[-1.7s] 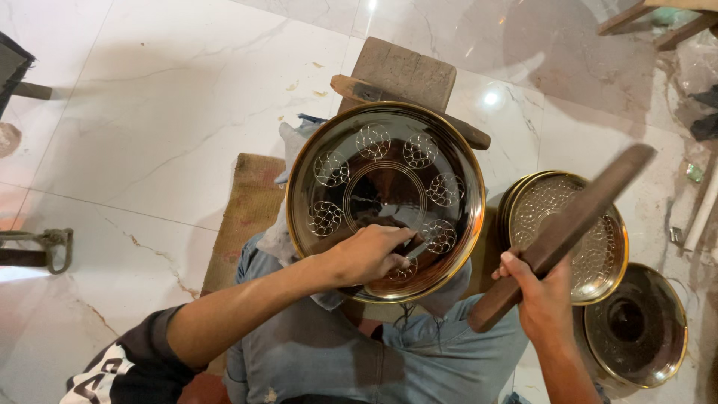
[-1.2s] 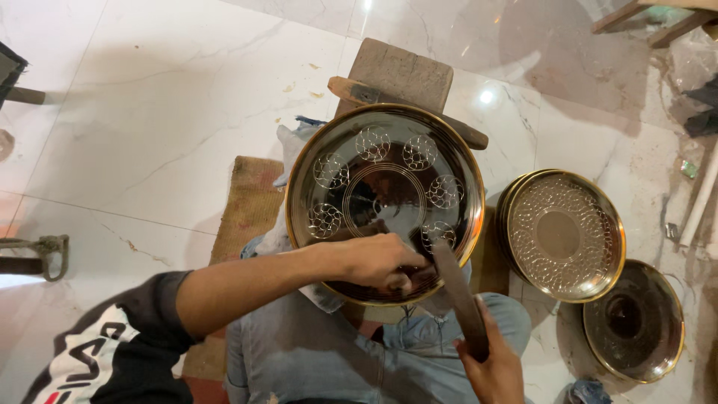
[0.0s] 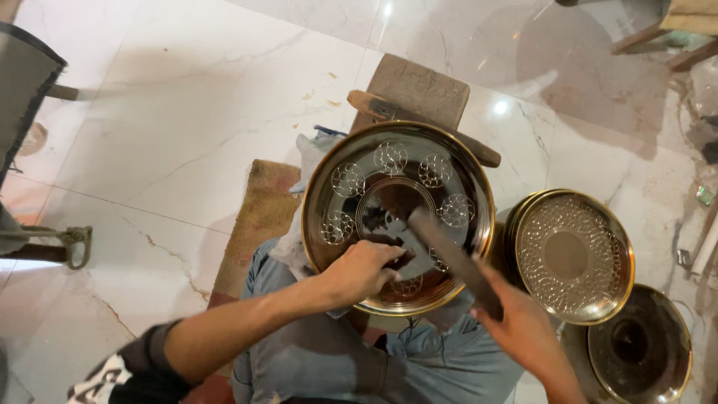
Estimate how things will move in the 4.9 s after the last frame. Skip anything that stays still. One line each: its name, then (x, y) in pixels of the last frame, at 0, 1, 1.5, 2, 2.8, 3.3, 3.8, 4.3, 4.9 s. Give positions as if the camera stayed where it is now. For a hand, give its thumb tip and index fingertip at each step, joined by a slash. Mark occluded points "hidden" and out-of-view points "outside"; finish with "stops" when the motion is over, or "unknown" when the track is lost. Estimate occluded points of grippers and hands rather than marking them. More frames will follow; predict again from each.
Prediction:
dark wooden beating stick: (454, 261) (496, 324) (511, 247) (501, 239) (492, 314) (471, 332) (426, 349) hidden hidden
small metal punch: (397, 258) hidden hidden hidden (353, 229) (346, 219) (357, 221) (406, 239) (398, 233)
blue and purple rag: outside outside outside outside outside outside outside (453, 303) (436, 281)
left hand: (398, 277)/(404, 251) outside unknown
right hand: (469, 304)/(484, 251) (465, 333)/(492, 317) (468, 266)/(509, 247) (461, 264)/(500, 238) (460, 328)/(495, 307) (448, 342)/(470, 326) (536, 389)/(551, 389) (410, 348)/(410, 323) (430, 249)/(443, 224)

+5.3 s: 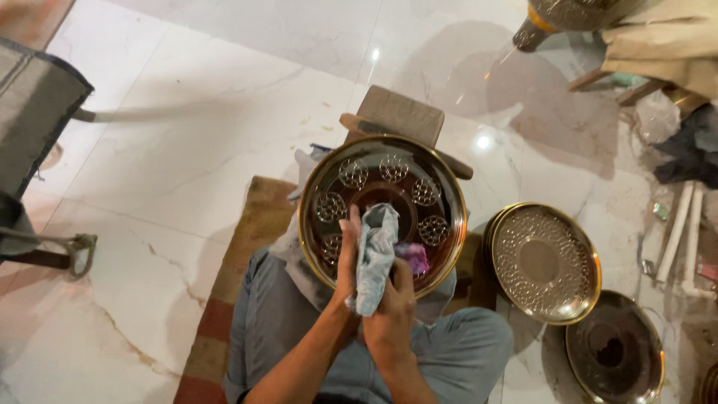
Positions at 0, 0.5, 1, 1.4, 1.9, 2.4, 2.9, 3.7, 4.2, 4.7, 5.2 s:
dark wooden beating stick: hidden hidden hidden hidden hidden hidden hidden (496, 303) (452, 253) (413, 229) (467, 207)
small metal punch: (379, 231) (373, 225) hidden hidden hidden (372, 252) (314, 220) (375, 248) (367, 247) (342, 246) (362, 244)
blue and purple rag: (381, 256) (382, 286) (411, 266) (438, 355) (376, 236) (400, 287) hidden hidden hidden hidden hidden
left hand: (339, 228)/(358, 210) (347, 240)/(359, 204) (415, 283)/(410, 246) (388, 335)/(403, 266) (412, 275)/(428, 247) (389, 252)/(406, 252) (317, 231)/(321, 216) (378, 269)/(385, 239) (369, 263)/(374, 240) (352, 257)/(343, 245) (367, 260)/(365, 234)
right hand: (362, 285)/(370, 263) (378, 297)/(382, 269) (417, 271)/(429, 251) (434, 329)/(446, 299) (374, 307)/(376, 286) (394, 310)/(396, 292) (497, 346)/(517, 338) (461, 318)/(510, 309) (441, 283)/(454, 229) (427, 252)/(398, 194) (435, 244)/(463, 191)

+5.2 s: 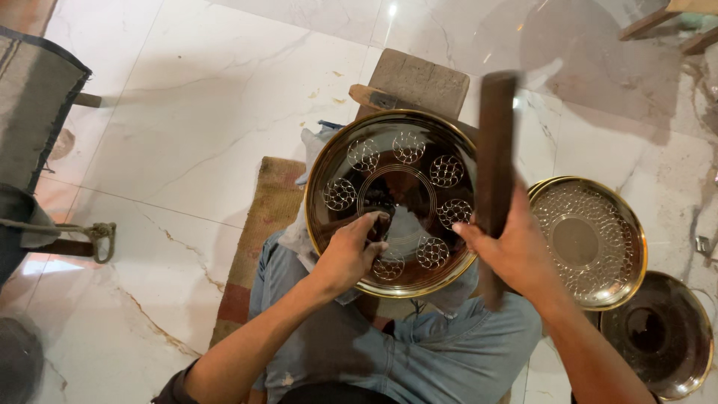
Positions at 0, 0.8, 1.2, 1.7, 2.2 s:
dark wooden beating stick: (495, 185) (464, 320) (519, 308) (475, 212) (440, 203)
small metal punch: (378, 228) (406, 268) (372, 210) (365, 227) (373, 228)
left hand: (384, 245)/(381, 218) (395, 277)/(416, 274) (383, 231)/(381, 202) (375, 242)/(365, 212) (376, 244)/(377, 221)
right hand: (458, 230)/(491, 170) (446, 343)/(491, 319) (519, 316)/(517, 293) (457, 261)/(510, 194) (465, 252)/(447, 195)

